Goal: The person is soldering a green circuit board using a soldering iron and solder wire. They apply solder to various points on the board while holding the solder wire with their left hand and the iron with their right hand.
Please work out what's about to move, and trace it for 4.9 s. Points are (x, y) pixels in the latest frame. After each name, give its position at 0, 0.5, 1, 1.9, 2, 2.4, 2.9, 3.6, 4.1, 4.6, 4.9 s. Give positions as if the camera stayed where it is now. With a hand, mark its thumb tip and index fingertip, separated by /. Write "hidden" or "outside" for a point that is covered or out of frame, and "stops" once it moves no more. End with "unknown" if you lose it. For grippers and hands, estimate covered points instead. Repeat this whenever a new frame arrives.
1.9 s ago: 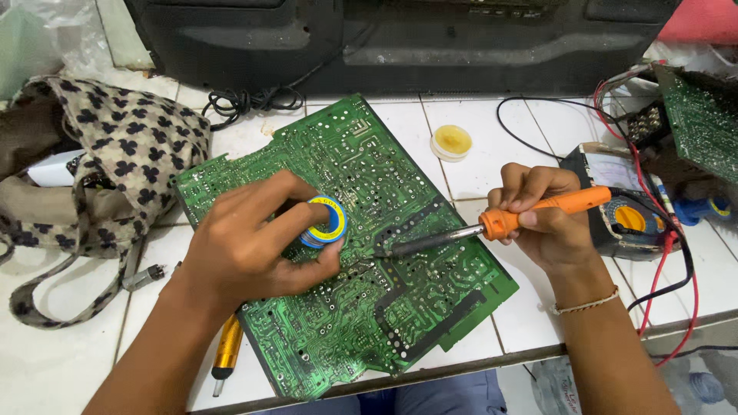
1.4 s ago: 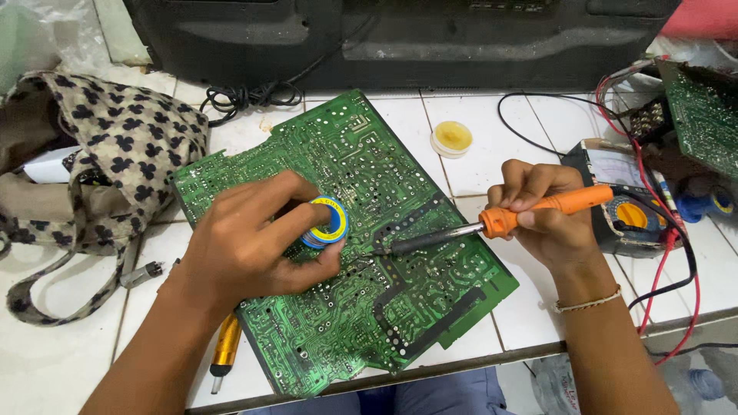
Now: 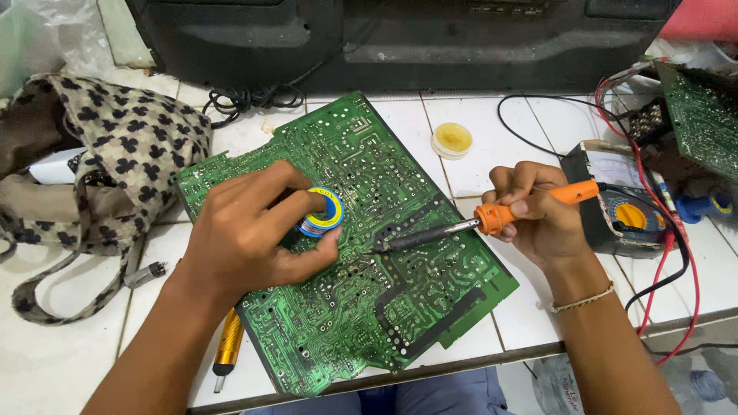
blue and yellow solder wire spool: (319, 212) (325, 218) (318, 201) (301, 182) stops
left hand: (339, 217)/(318, 209) (343, 223)/(325, 210) (331, 211)/(323, 184) (311, 197)/(301, 161) (311, 196)/(301, 159) (310, 196)/(304, 162) stops

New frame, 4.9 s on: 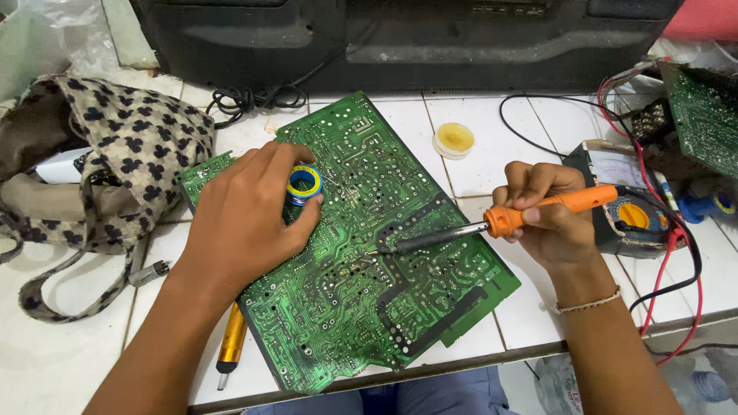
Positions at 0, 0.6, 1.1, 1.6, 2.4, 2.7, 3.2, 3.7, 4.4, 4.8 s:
orange-handled soldering iron: (502, 221) (499, 222) (502, 219) (498, 220) (498, 220) (497, 220) (494, 218) (489, 212) (476, 195) (488, 210)
left hand: (313, 197)/(309, 163) (314, 200)/(310, 165) (313, 199)/(309, 165) (314, 199)/(310, 164) (313, 199)/(309, 165) (313, 200)/(309, 165) (318, 198)/(312, 169) (327, 202)/(323, 173) stops
right hand: (525, 215)/(525, 211) (521, 215)/(521, 211) (527, 212)/(528, 209) (522, 213)/(525, 211) (521, 213)/(524, 211) (520, 213)/(523, 210) (520, 211)/(526, 212) (514, 203)/(519, 200) (494, 182)/(509, 177) (512, 199)/(516, 195)

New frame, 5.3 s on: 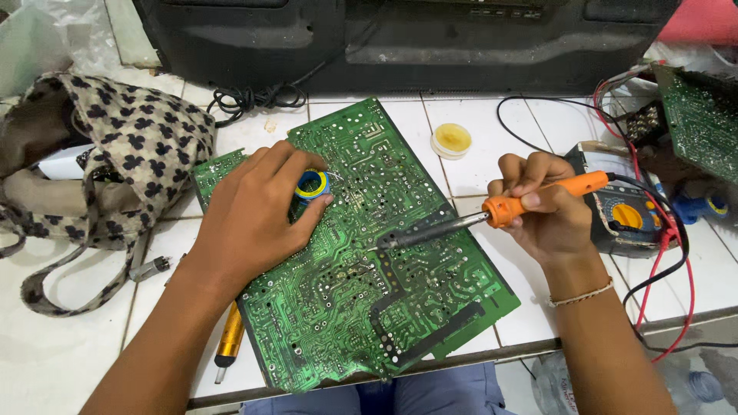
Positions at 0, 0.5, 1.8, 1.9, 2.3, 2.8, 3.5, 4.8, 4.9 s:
orange-handled soldering iron: (499, 210) (512, 204) (509, 185) (507, 185) stops
blue and yellow solder wire spool: (310, 186) (310, 184) (284, 168) stops
left hand: (324, 198)/(319, 172) (328, 193)/(323, 168) (304, 173)/(278, 151) (299, 172)/(272, 149) (301, 177)/(276, 151) stops
right hand: (525, 202)/(527, 200) (539, 199)/(544, 198) (530, 182)/(546, 192) (531, 182)/(544, 192) (527, 183)/(542, 191) (528, 180)/(538, 189) (525, 184)/(541, 194) stops

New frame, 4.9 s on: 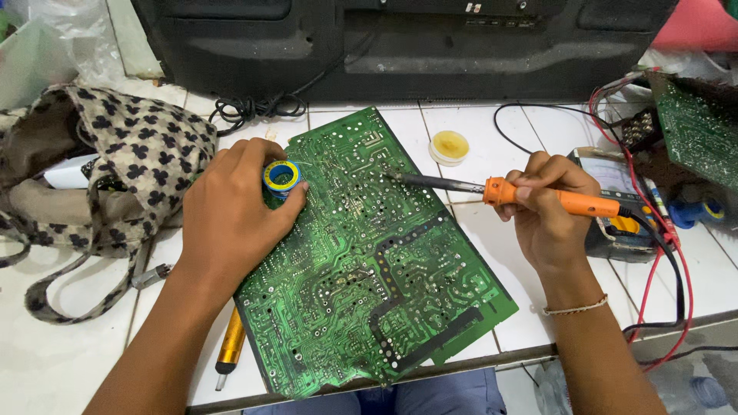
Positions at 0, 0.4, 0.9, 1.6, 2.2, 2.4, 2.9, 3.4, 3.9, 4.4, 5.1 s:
orange-handled soldering iron: (498, 191) (502, 194) (527, 191) (509, 269) (509, 268) (509, 270) (516, 265) (522, 255) (517, 262) (507, 262) (517, 254)
right hand: (519, 189)/(538, 199) (521, 193)/(541, 200) (553, 187)/(570, 200) (531, 278)/(539, 287) (532, 280)/(537, 290) (530, 284)/(537, 291) (543, 276)/(556, 301) (548, 257)/(565, 290) (543, 267)/(557, 293) (530, 272)/(536, 290) (541, 260)/(556, 288)

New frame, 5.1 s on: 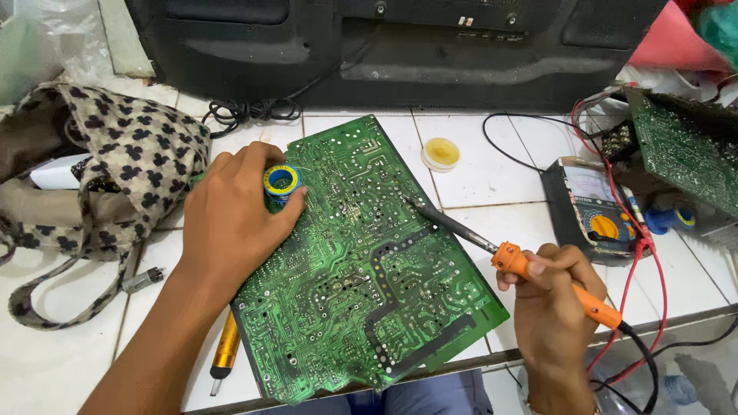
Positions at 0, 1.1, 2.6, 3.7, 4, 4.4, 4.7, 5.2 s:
orange-handled soldering iron: (509, 258) (511, 257) (500, 269) (492, 275) (485, 279) (484, 277) (488, 270) (493, 265)
right hand: (531, 264)/(546, 290) (533, 263)/(553, 285) (521, 281)/(528, 295) (509, 286)/(515, 290) (501, 295)/(508, 294) (499, 291)/(507, 291) (506, 281)/(509, 284) (514, 281)/(518, 282)

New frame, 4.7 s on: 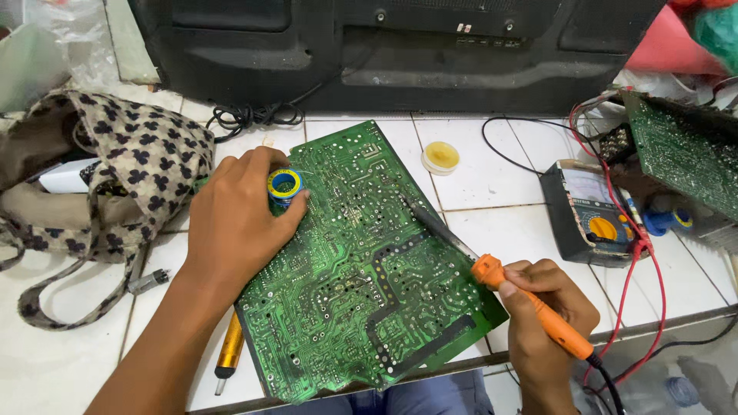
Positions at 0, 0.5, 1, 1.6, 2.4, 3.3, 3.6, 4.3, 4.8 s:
orange-handled soldering iron: (488, 271) (493, 266) (492, 269) (489, 272) (496, 274) (490, 270) (485, 267) (497, 251) (500, 250)
blue and yellow solder wire spool: (284, 187) (284, 188) (291, 190) (379, 187) (343, 182) (343, 185) stops
left hand: (303, 195)/(282, 170) (303, 194)/(282, 168) (310, 199)/(290, 170) (378, 212)/(386, 168) (353, 197)/(347, 160) (353, 201)/(346, 164) (353, 200)/(346, 165) (355, 201)/(345, 160) (357, 202)/(347, 168)
right hand: (506, 282)/(508, 285) (513, 282)/(518, 282) (511, 282)/(517, 288) (506, 285)/(511, 286) (517, 288)/(520, 289) (511, 283)/(516, 287) (505, 280)/(509, 283) (516, 258)/(528, 270) (522, 254)/(535, 274)

